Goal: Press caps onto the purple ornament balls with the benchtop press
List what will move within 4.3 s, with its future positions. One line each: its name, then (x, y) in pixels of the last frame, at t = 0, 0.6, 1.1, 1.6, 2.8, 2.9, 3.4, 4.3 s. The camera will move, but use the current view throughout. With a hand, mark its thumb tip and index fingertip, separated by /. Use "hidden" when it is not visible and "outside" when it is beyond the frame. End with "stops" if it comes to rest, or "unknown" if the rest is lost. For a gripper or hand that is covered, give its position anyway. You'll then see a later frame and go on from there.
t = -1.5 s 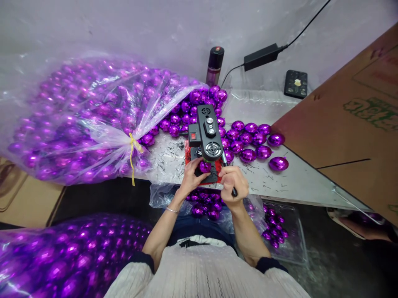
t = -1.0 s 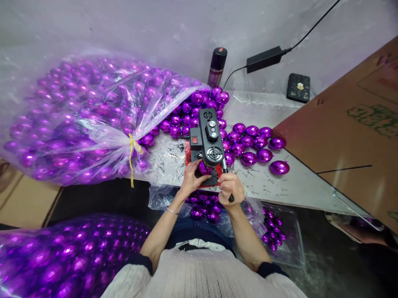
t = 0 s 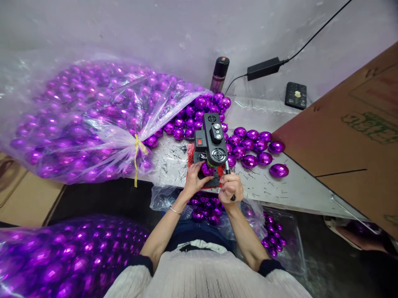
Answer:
press lever with black grip: (232, 194) (242, 190) (237, 192) (240, 191) (240, 193) (237, 194) (233, 194) (238, 192)
shiny purple ornament ball: (208, 169) (209, 183) hidden hidden hidden hidden hidden hidden
shiny purple ornament ball: hidden hidden hidden (182, 152) (208, 169) stops
left hand: (212, 176)/(205, 162) (212, 191)/(209, 176) (181, 139)/(184, 131) (183, 148)/(183, 148) (212, 176)/(205, 161) stops
right hand: (231, 187)/(221, 190) (234, 175)/(226, 186) (232, 179)/(225, 190) (234, 177)/(226, 188) (232, 179)/(225, 188) (231, 181)/(224, 188) (230, 186)/(221, 189) (232, 180)/(223, 186)

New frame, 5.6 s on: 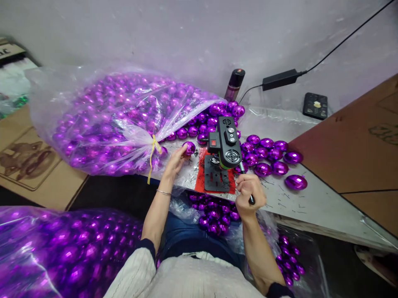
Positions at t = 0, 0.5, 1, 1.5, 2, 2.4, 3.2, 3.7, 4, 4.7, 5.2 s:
press lever with black grip: (250, 196) (256, 193) (256, 189) (252, 192) (254, 193) (255, 193) (255, 194) (253, 195) (254, 195) (251, 197) (245, 198)
shiny purple ornament ball: (189, 148) (232, 177) (268, 192) (312, 210) (248, 192) (199, 178) (202, 173) (213, 172) (216, 171) (219, 174) (219, 175)
left hand: (188, 145)/(190, 147) (203, 166)/(205, 157) (255, 222)/(271, 225) (302, 211)/(320, 216) (238, 194)/(240, 191) (194, 173)/(197, 170) (200, 168)/(199, 165) (218, 175)/(209, 167) (221, 178)/(213, 166) (224, 182)/(217, 168) (223, 183)/(217, 167)
right hand: (244, 182)/(236, 192) (249, 178)/(239, 188) (245, 176)/(236, 174) (242, 178)/(232, 179) (243, 178)/(234, 179) (243, 178)/(235, 181) (243, 178)/(234, 180) (242, 180)/(233, 180) (241, 180)/(232, 180) (244, 186)/(233, 191) (242, 191)/(232, 194)

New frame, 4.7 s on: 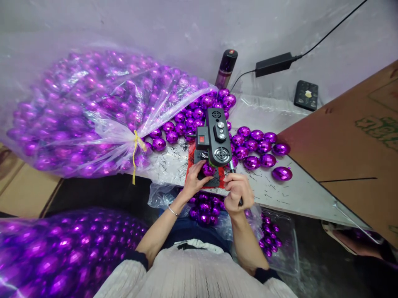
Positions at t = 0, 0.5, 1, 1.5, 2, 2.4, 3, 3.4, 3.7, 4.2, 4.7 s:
shiny purple ornament ball: (208, 170) (208, 170) (208, 168) (208, 187) hidden hidden hidden hidden hidden hidden hidden
shiny purple ornament ball: (159, 144) (159, 144) (159, 144) (159, 144) (157, 144) (173, 154) (200, 168) (208, 169) stops
left hand: (214, 177)/(207, 163) (213, 178)/(207, 162) (212, 176)/(206, 161) (211, 196)/(210, 180) (163, 153)/(168, 141) (178, 155)/(172, 146) (205, 171)/(197, 161) (211, 175)/(204, 162) stops
right hand: (232, 186)/(222, 190) (231, 189)/(221, 192) (228, 189)/(219, 191) (239, 179)/(227, 189) (234, 183)/(224, 193) (234, 182)/(225, 191) (234, 182)/(224, 192) (233, 183)/(224, 191) (232, 185)/(222, 191) (230, 189)/(220, 191) (234, 182)/(224, 190)

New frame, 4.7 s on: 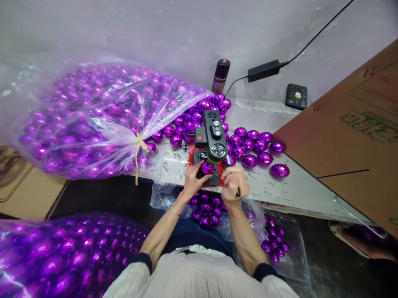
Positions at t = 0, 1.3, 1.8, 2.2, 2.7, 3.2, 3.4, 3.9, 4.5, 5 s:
shiny purple ornament ball: (176, 141) (180, 151) (186, 153) (202, 166) (206, 166) stops
left hand: (211, 175)/(204, 162) (176, 146)/(174, 144) (186, 152)/(182, 150) (205, 169)/(199, 159) (209, 171)/(203, 159) (212, 173)/(207, 159) stops

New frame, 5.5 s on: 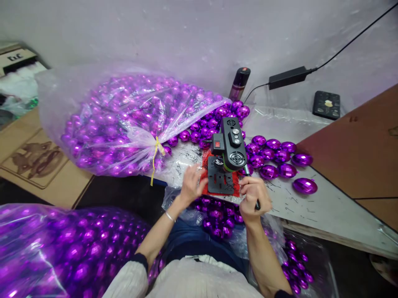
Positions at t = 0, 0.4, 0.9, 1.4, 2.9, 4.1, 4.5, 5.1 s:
press lever with black grip: (256, 201) (255, 202) (255, 202) (256, 202) (260, 200) (251, 203) (250, 202) (244, 199)
shiny purple ornament ball: (173, 141) (182, 149) (196, 160) (201, 171) (219, 175) (223, 175) stops
left hand: (204, 181)/(203, 169) (180, 141)/(177, 138) (191, 156)/(196, 157) (202, 167)/(201, 165) (225, 185)/(220, 168) stops
right hand: (249, 187)/(239, 195) (248, 188)/(238, 195) (248, 188)/(237, 194) (248, 188)/(237, 194) (252, 185)/(241, 192) (245, 193)/(236, 195) stops

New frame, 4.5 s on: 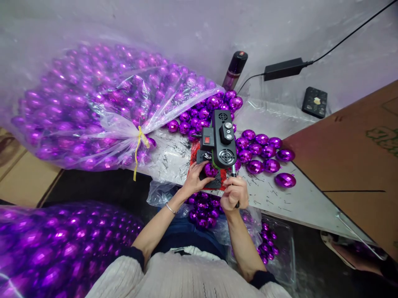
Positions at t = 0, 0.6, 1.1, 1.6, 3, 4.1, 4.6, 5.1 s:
press lever with black grip: (236, 199) (230, 196) (244, 199) (242, 199) (248, 200) (237, 201) (235, 199) (251, 196)
shiny purple ornament ball: (211, 170) (210, 171) (210, 193) hidden hidden hidden hidden hidden
shiny purple ornament ball: hidden hidden hidden hidden (203, 164) (210, 169) (211, 170) (210, 173)
left hand: (214, 179)/(209, 162) (213, 178)/(209, 162) (210, 207)/(208, 183) (198, 139)/(196, 129) (204, 170)/(200, 158) (213, 177)/(209, 163) (213, 177)/(209, 162) (211, 182)/(209, 168)
right hand: (234, 191)/(222, 192) (232, 191)/(221, 193) (239, 185)/(227, 191) (236, 186)/(226, 191) (242, 183)/(229, 190) (234, 191)/(222, 192) (233, 192)/(222, 192) (243, 182)/(230, 189)

